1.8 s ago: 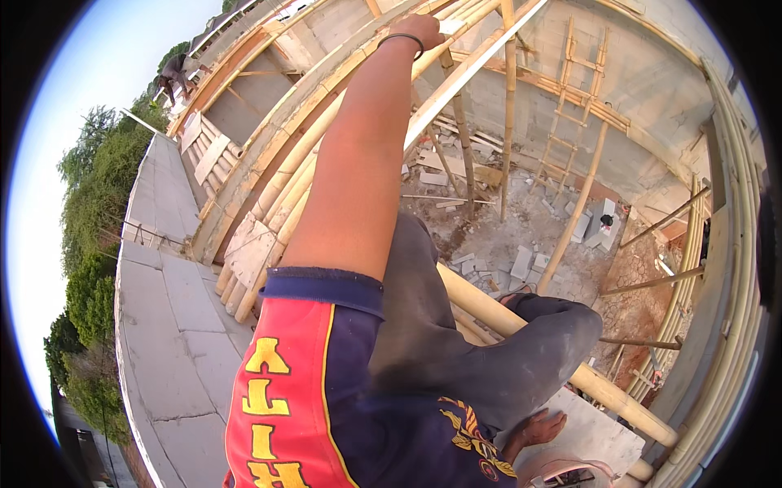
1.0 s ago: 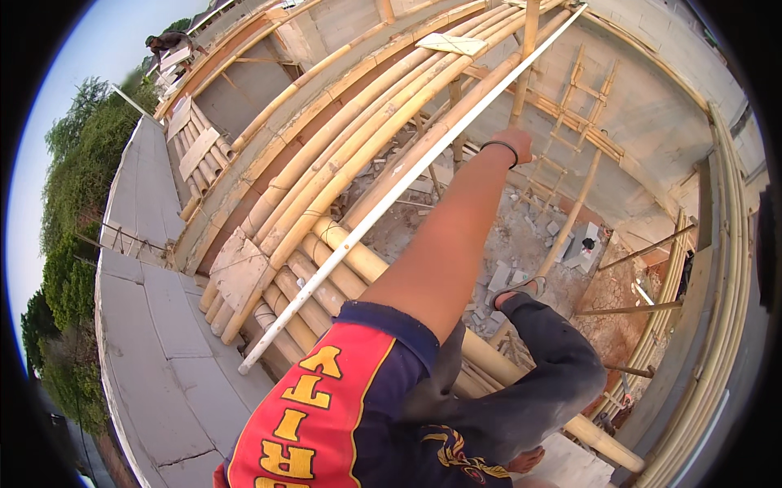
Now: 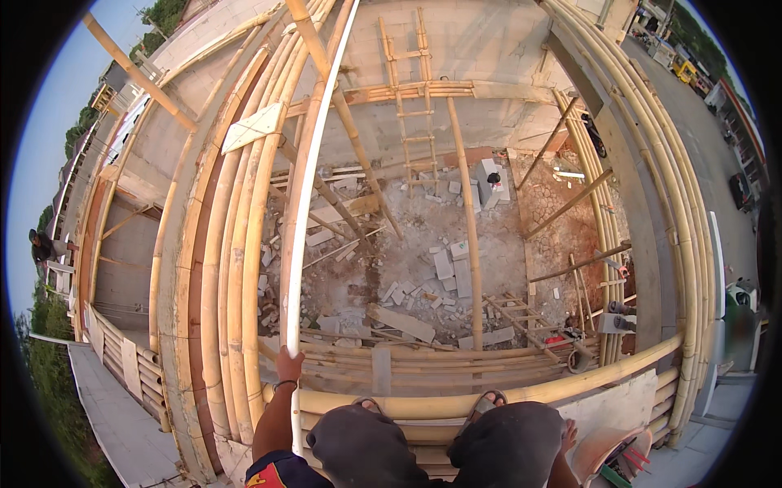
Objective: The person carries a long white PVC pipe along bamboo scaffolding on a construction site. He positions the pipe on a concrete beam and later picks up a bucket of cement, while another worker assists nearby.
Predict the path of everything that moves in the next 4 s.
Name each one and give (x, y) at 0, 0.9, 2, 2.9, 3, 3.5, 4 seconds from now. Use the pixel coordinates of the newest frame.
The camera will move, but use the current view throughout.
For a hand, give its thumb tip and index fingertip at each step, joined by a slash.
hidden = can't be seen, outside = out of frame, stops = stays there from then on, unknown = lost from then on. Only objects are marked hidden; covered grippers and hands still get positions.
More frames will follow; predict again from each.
left hand: (303, 353)/(292, 351) (67, 343)/(68, 329) unknown
right hand: (556, 425)/(572, 420) outside unknown

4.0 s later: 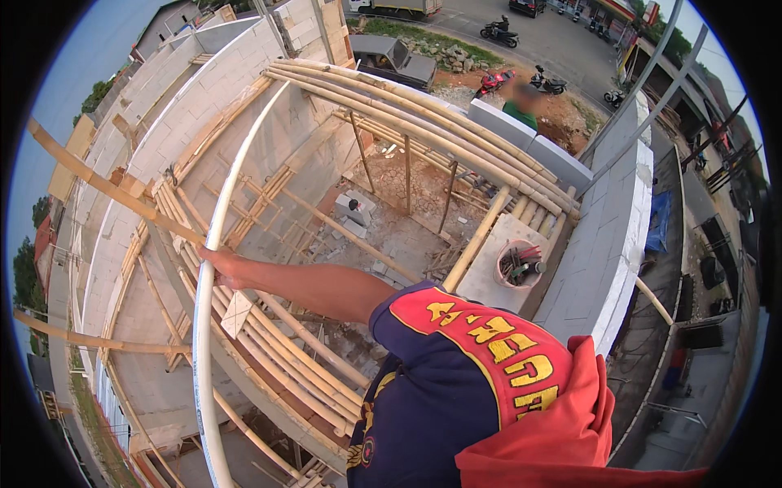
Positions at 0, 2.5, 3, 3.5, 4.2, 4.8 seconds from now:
long white PVC pipe: (214, 238) (377, 166) (395, 194) (483, 90) (503, 139) (539, 99)
left hand: outside (373, 214)/(361, 210) (420, 198)/(410, 199) (465, 94)/(457, 99) (472, 84)/(468, 86) (511, 44)/(511, 47)
right hand: (198, 246)/(200, 256) (682, 38)/(684, 37) unknown

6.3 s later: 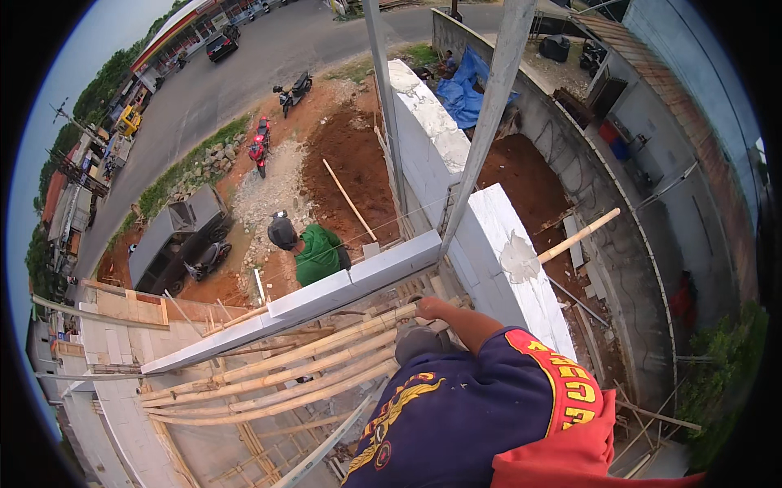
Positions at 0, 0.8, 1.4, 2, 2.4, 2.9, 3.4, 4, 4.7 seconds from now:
long white PVC pipe: (332, 440) hidden hidden hidden hidden hidden hidden hidden (371, 392)
left hand: outside (185, 446)/(177, 450) (202, 417)/(199, 420) (205, 401)/(194, 400) (211, 391)/(197, 388) (212, 366)/(221, 369) (360, 474)/(365, 473) (410, 447)/(415, 444) (414, 400)/(413, 411)
right hand: (413, 316)/(424, 313) (394, 303)/(402, 299) (396, 290)/(406, 287) (396, 297)/(408, 296) (394, 301)/(405, 298) (398, 296)/(408, 298) (421, 273)/(429, 272) (367, 302)/(366, 297) (379, 383)/(375, 383)

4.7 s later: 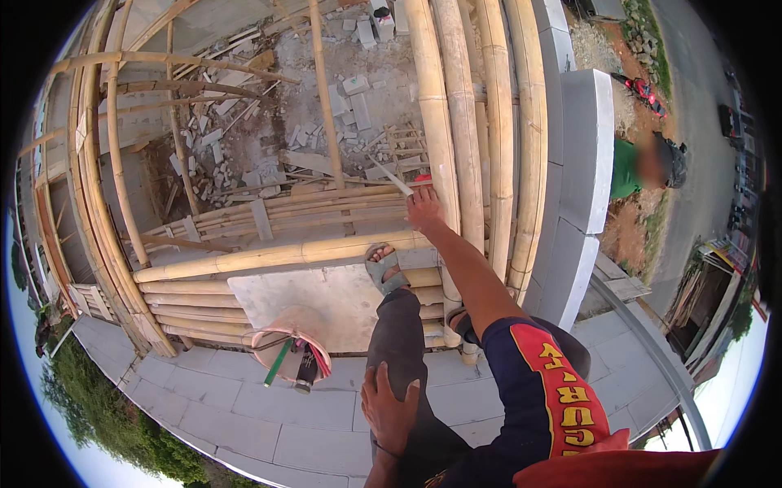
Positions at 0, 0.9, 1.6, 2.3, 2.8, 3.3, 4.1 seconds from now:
long white PVC pipe: (395, 179) (406, 260) (491, 430) (553, 468) (498, 201) outside hidden
left hand: (416, 385)/(383, 364) (416, 386)/(389, 361) (497, 447)/(500, 449) outside (481, 260)/(440, 244) (239, 23)/(196, 34) unknown
right hand: (412, 205)/(413, 196) (443, 347)/(451, 359) outside (623, 366)/(614, 375) (710, 262)/(696, 264) (697, 223)/(691, 242) unknown

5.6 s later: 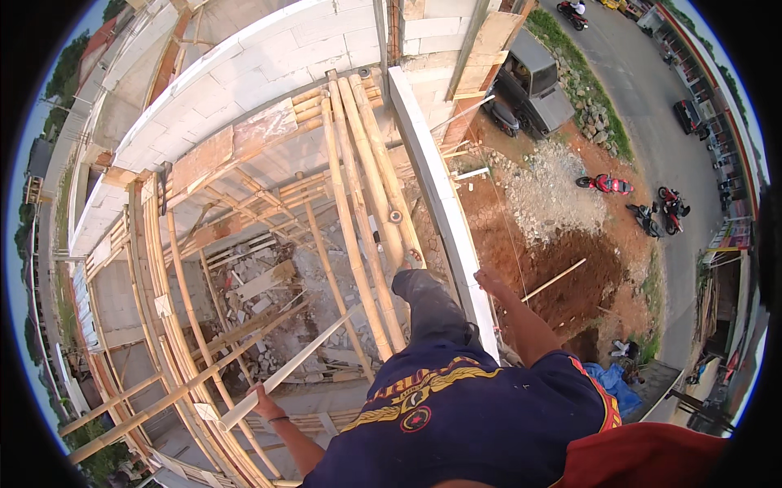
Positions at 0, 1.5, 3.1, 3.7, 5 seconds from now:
long white PVC pipe: (297, 360) (273, 80) (282, 46) (289, 57) (282, 24)
left hand: (258, 385)/(258, 386) (272, 81)/(269, 80) (292, 42)/(290, 44) (295, 54)/(295, 52) (286, 20)/(281, 22)
right hand: (472, 277)/(474, 279) (411, 130)/(412, 135) (391, 89)/(395, 93) (363, 13)/(366, 20) outside

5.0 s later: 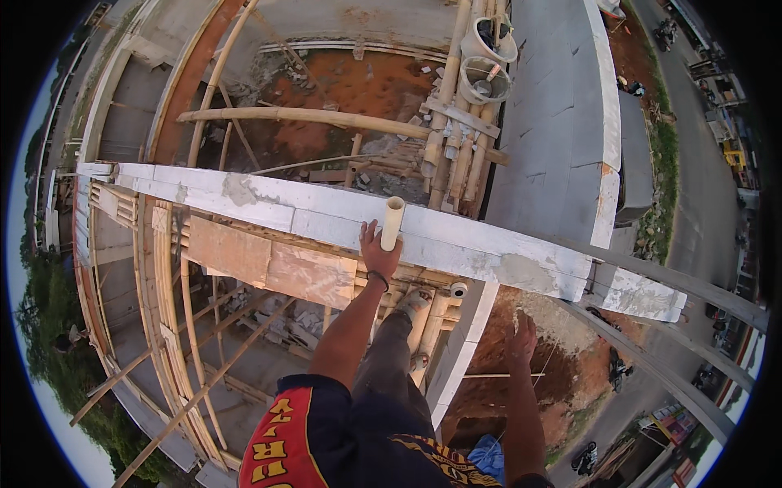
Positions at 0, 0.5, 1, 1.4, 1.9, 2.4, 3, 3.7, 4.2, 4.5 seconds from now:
long white PVC pipe: (386, 250) (381, 273) stops
left hand: (398, 242)/(388, 233) (393, 259)/(388, 226) (393, 267)/(391, 229) stops
right hand: (509, 326)/(517, 313) (497, 241)/(518, 232) stops

